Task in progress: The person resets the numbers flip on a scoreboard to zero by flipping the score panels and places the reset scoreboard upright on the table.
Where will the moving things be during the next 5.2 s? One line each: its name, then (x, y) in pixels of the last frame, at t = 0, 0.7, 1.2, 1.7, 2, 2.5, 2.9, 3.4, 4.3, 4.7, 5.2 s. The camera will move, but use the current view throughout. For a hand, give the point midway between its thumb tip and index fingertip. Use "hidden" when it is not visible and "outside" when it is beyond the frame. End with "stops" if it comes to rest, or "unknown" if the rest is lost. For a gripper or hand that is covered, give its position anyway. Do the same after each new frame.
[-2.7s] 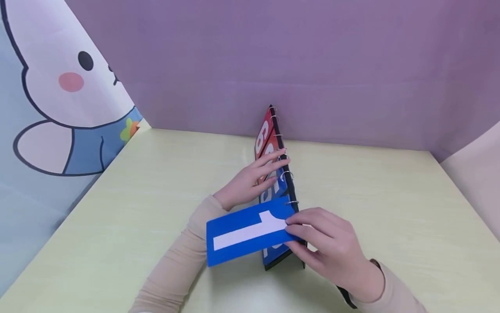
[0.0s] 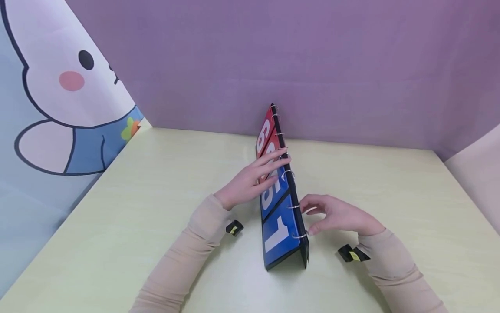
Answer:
blue score card with 1 and 0: hidden (312, 227) (328, 221) (339, 213) (346, 211) (349, 204) (343, 197) (319, 191) (247, 223) (250, 227) (256, 231)
right hand: (300, 222) (312, 224) (339, 219) (353, 194) (365, 191) (389, 190) (363, 193) (309, 210) (276, 247) (278, 247) (285, 248)

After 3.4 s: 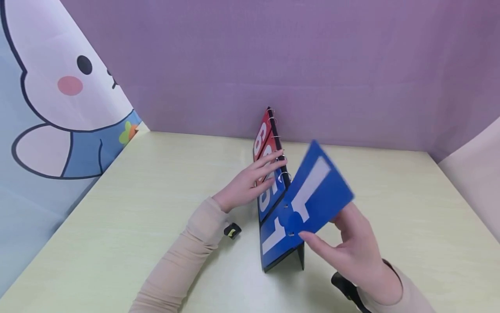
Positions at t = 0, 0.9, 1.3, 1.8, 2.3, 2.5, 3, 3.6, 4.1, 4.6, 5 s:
blue score card with 1 and 0: (314, 191) (243, 224) (246, 228) (252, 232) (273, 233) (273, 234) (276, 238) stops
left hand: (280, 171) (280, 173) (280, 173) (279, 172) (279, 171) (278, 171) (279, 171) (281, 176) (288, 232) (291, 239) (291, 240)
right hand: (304, 210) (272, 248) (274, 247) (281, 249) (286, 252) (282, 252) (300, 177) (292, 185) (292, 190) (311, 187) (320, 180)

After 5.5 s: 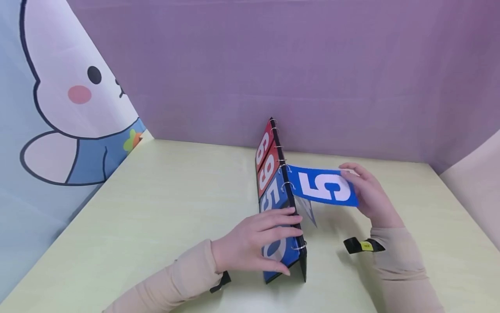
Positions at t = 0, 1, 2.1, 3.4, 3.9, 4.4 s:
blue score card with 5 and 4: (323, 186) (326, 154) (263, 197) (272, 199) stops
blue score card with 4 and 3: hidden hidden hidden (308, 199) (321, 185) (327, 173)
right hand: (339, 169) (298, 175) (280, 184) (310, 193) (333, 172) (350, 159)

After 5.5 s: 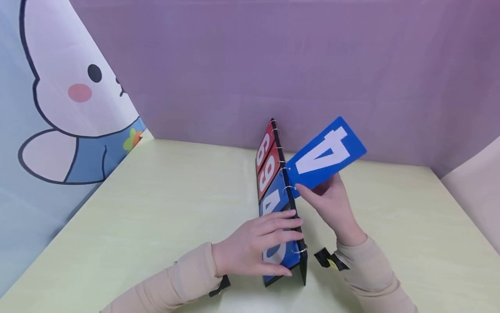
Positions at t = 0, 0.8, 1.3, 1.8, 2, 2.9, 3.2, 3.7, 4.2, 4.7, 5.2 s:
blue score card with 4 and 3: (326, 156) (248, 188) (272, 200) stops
blue score card with 3 and 2: hidden hidden hidden hidden hidden (309, 202) (310, 198) (328, 183) (330, 162) (314, 150) (249, 189)
right hand: (304, 170) (284, 192) (289, 182) (291, 196) (291, 200) (309, 196) (314, 192) (349, 159) (328, 162) (294, 177) (281, 194)

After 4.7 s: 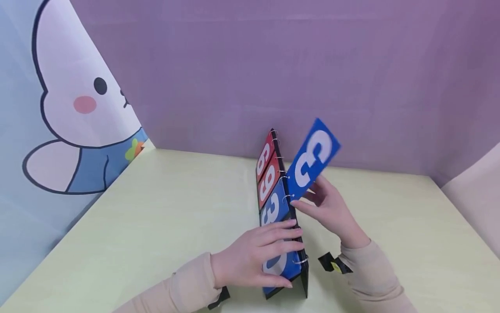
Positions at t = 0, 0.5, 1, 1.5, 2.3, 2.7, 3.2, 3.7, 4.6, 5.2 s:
blue score card with 3 and 2: (313, 158) (251, 197) (273, 208) stops
blue score card with 2 and 1: hidden hidden hidden hidden (309, 209) (308, 207) (321, 197) (327, 185) (303, 161) (249, 195)
right hand: (294, 185) (282, 202) (294, 188) (293, 215) (316, 210) (316, 209) (335, 185) (355, 168) (293, 188) (279, 199)

